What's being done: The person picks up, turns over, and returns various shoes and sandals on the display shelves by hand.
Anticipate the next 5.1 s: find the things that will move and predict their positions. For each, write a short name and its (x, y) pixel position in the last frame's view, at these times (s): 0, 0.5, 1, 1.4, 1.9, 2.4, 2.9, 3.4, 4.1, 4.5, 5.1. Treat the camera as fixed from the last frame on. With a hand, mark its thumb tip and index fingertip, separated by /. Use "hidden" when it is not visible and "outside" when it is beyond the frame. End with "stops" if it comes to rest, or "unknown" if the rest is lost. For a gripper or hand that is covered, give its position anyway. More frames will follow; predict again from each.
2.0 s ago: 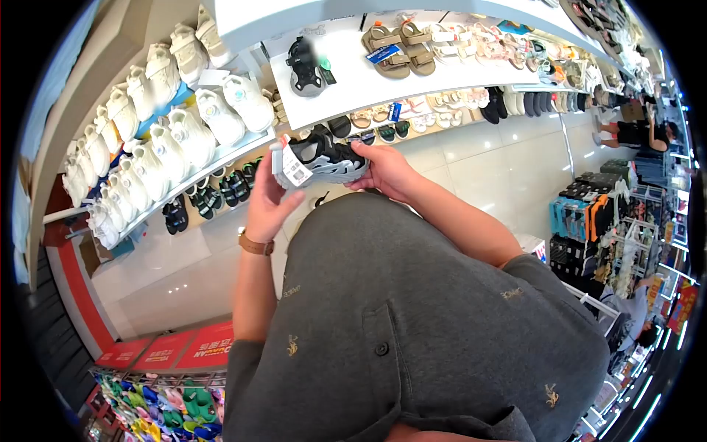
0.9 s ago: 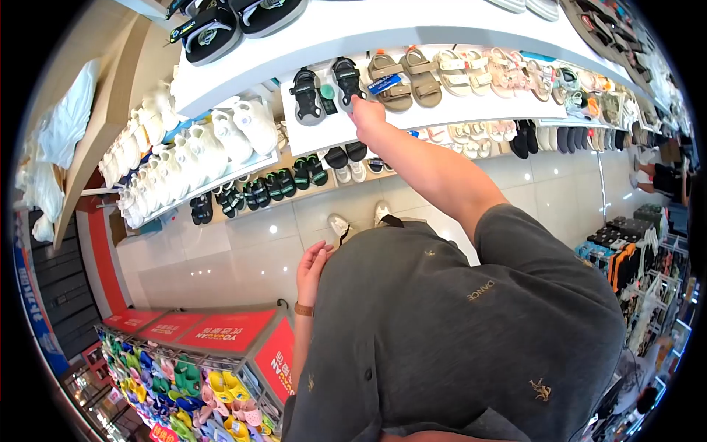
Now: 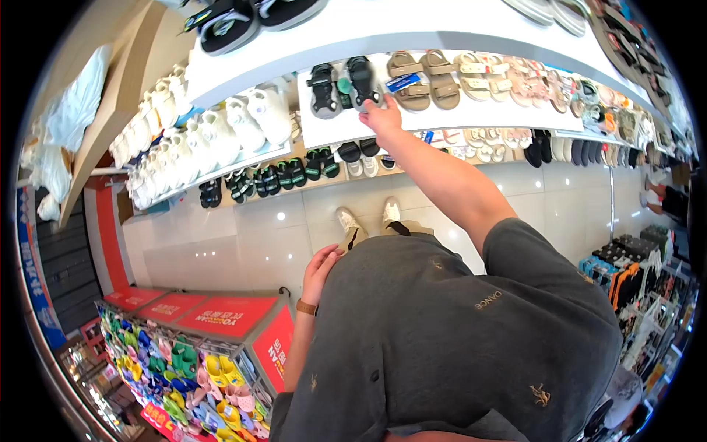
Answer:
white sneaker with dial: (147, 178) (147, 178) (147, 178) (147, 178) (147, 178) (147, 178) (137, 192) (123, 248) (118, 251) (116, 261) (104, 273)
left hand: (332, 254)/(337, 245) (311, 260)/(318, 250) (246, 284)/(253, 285) (228, 308)/(234, 315) (210, 308)/(215, 311) (168, 280)/(171, 283) (153, 265)/(156, 267) (122, 256)/(117, 243) (132, 261)/(128, 248) (131, 271)/(124, 256) (118, 276)/(115, 259)
right hand: (365, 102)/(384, 97) (365, 118)/(383, 112) (308, 207)/(312, 203) (217, 232)/(222, 232) (149, 218)/(159, 219) (144, 188)/(152, 194) (139, 203)/(144, 206) (129, 251)/(134, 246) (123, 247)/(126, 237) (123, 239)/(128, 239) (115, 250)/(122, 250)

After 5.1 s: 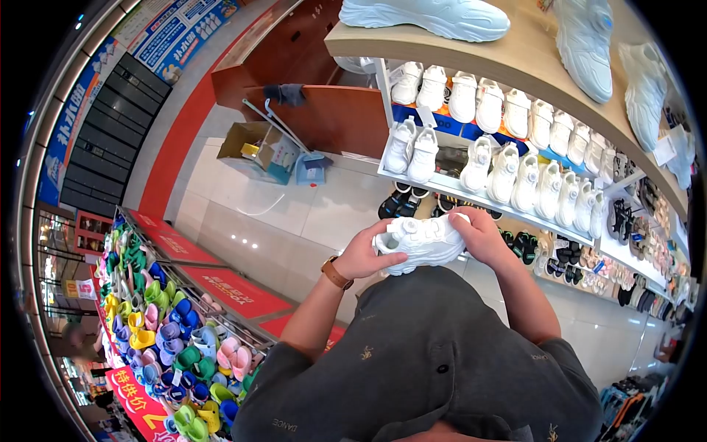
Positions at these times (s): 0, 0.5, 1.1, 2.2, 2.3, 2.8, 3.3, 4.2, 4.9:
white sneaker with dial: (422, 241) (416, 235) (426, 203) (454, 158) stops
white sneaker with dial: (476, 165) (476, 165) (476, 165) (476, 165) (476, 165) (479, 162) (470, 190) (431, 221) (426, 236)
left hand: (406, 258)/(407, 224) (410, 247)/(402, 218) (389, 220)/(364, 180) (393, 254)/(386, 231) unknown
right hand: (453, 217)/(447, 224) (437, 207)/(435, 209) (465, 194)/(456, 195) (456, 177)/(454, 176) (453, 174)/(452, 174) (476, 173)/(467, 180) (478, 214)/(477, 212) (446, 246)/(452, 232) (457, 242)/(440, 238)

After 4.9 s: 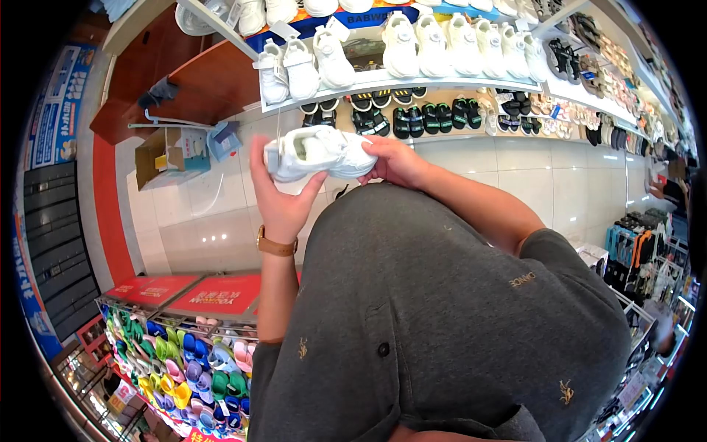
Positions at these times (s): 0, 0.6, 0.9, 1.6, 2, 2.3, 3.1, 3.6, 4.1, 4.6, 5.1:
white sneaker with dial: (321, 154) (347, 78) (367, 46) (364, 49) (365, 52) (355, 53) stops
white sneaker with dial: (463, 46) (463, 46) (463, 46) (463, 46) (463, 46) (463, 46) (463, 46) (471, 107) (457, 111) (464, 55) (462, 50)
left hand: (321, 173)/(266, 139) (313, 170)/(282, 145) (310, 188)/(288, 167) (309, 185)/(296, 169) (318, 181)/(310, 165) (318, 183)/(311, 169) (378, 163)/(370, 150) (427, 126)/(414, 107) (440, 102)/(431, 82) (398, 97)/(398, 82) (415, 113)/(415, 103)
right hand: (365, 142)/(345, 146) (378, 101)/(367, 101) (382, 66)/(377, 66) (396, 89)/(392, 100) (372, 71)/(372, 82) (385, 81)/(383, 91) (478, 59)/(468, 65) (498, 131)/(490, 124) (498, 133)/(493, 120) (485, 73)/(476, 72) (486, 74)/(475, 88)

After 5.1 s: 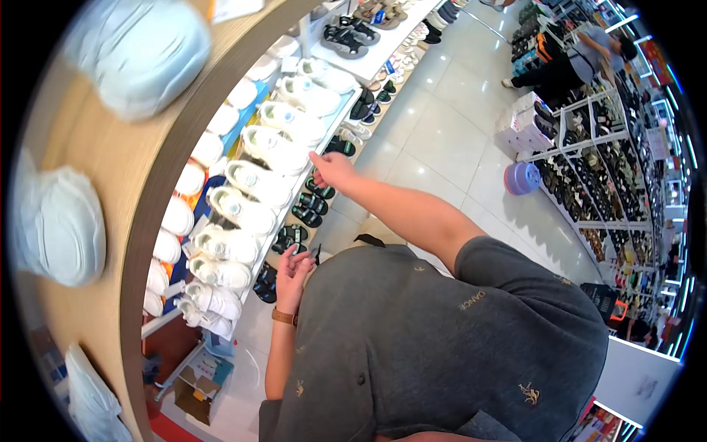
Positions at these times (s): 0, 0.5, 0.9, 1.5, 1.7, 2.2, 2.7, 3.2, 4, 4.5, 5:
tan sandal with blue tag: (379, 14) (379, 14) (379, 14) (379, 14) (379, 14) (390, 16) (426, 17) (454, 33) (464, 45) (464, 45) (452, 49)
left hand: (305, 261)/(297, 246) (407, 173)/(399, 166) (464, 137)/(459, 134) (440, 45)/(430, 48) (415, 23)/(406, 28) (385, 19)/(385, 22) (436, 29)/(427, 26) (453, 56)/(439, 51) (464, 60)/(459, 54) (479, 56)/(481, 58) (495, 39)/(495, 41)
right hand: (310, 155)/(317, 171) (454, 168)/(451, 173) (495, 165)/(491, 169) (496, 146)/(493, 152) (490, 119)/(487, 123) (473, 61)/(470, 66) (441, 13)/(436, 22) (443, 14)/(444, 27) (455, 36)/(452, 43) (441, 39)/(438, 49) (434, 35)/(438, 45)

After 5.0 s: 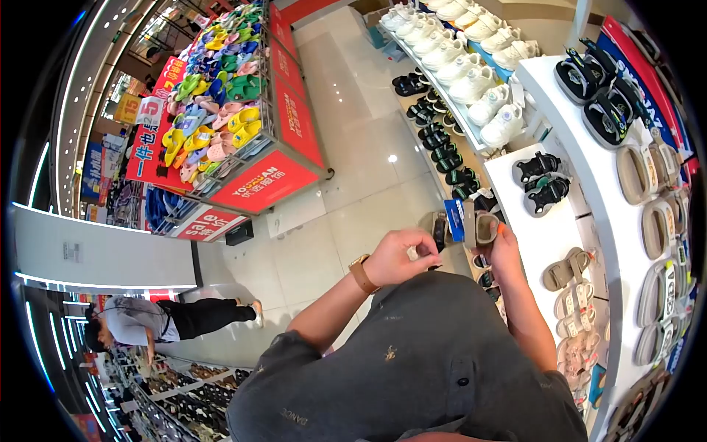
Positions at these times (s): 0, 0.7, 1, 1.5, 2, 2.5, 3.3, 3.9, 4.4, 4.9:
tan sandal with blue tag: (464, 227) (467, 218) (454, 221) (437, 226) (448, 221) (465, 231) (461, 228) (471, 232) (497, 231) (559, 230)
left hand: (436, 259)/(433, 255) (439, 211)/(446, 199) (428, 213)/(436, 195) (411, 238)/(420, 204) (422, 232)/(429, 200) (445, 234)/(456, 211) (459, 217)/(464, 205) (452, 228)/(465, 226) (474, 245)/(486, 227) (431, 231)/(438, 224)
right hand: (493, 220)/(479, 223) (500, 227)/(491, 222) (487, 232)/(478, 228) (474, 239)/(463, 232) (473, 240)/(481, 224) (466, 248)/(495, 231) (473, 242)/(490, 229) (505, 244)/(500, 229) (501, 251)/(496, 237) (561, 241)/(554, 237)

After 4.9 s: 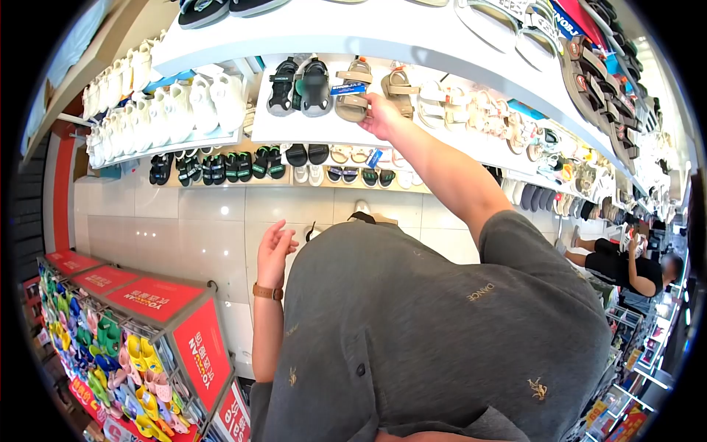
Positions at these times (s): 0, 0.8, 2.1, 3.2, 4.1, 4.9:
tan strap sandal: (399, 93) (401, 92) (363, 189) (430, 183) (434, 191) (410, 188)
left hand: (288, 234)/(285, 222) (275, 248)/(274, 236) (348, 211)/(347, 198) (422, 190)/(425, 172) (466, 222)/(474, 220) (412, 194)/(393, 162)
right hand: (365, 95)/(357, 100) (406, 112)/(404, 116) (391, 195)/(386, 186) (460, 187)/(455, 179) (451, 187)/(446, 181) (450, 182)/(441, 184)

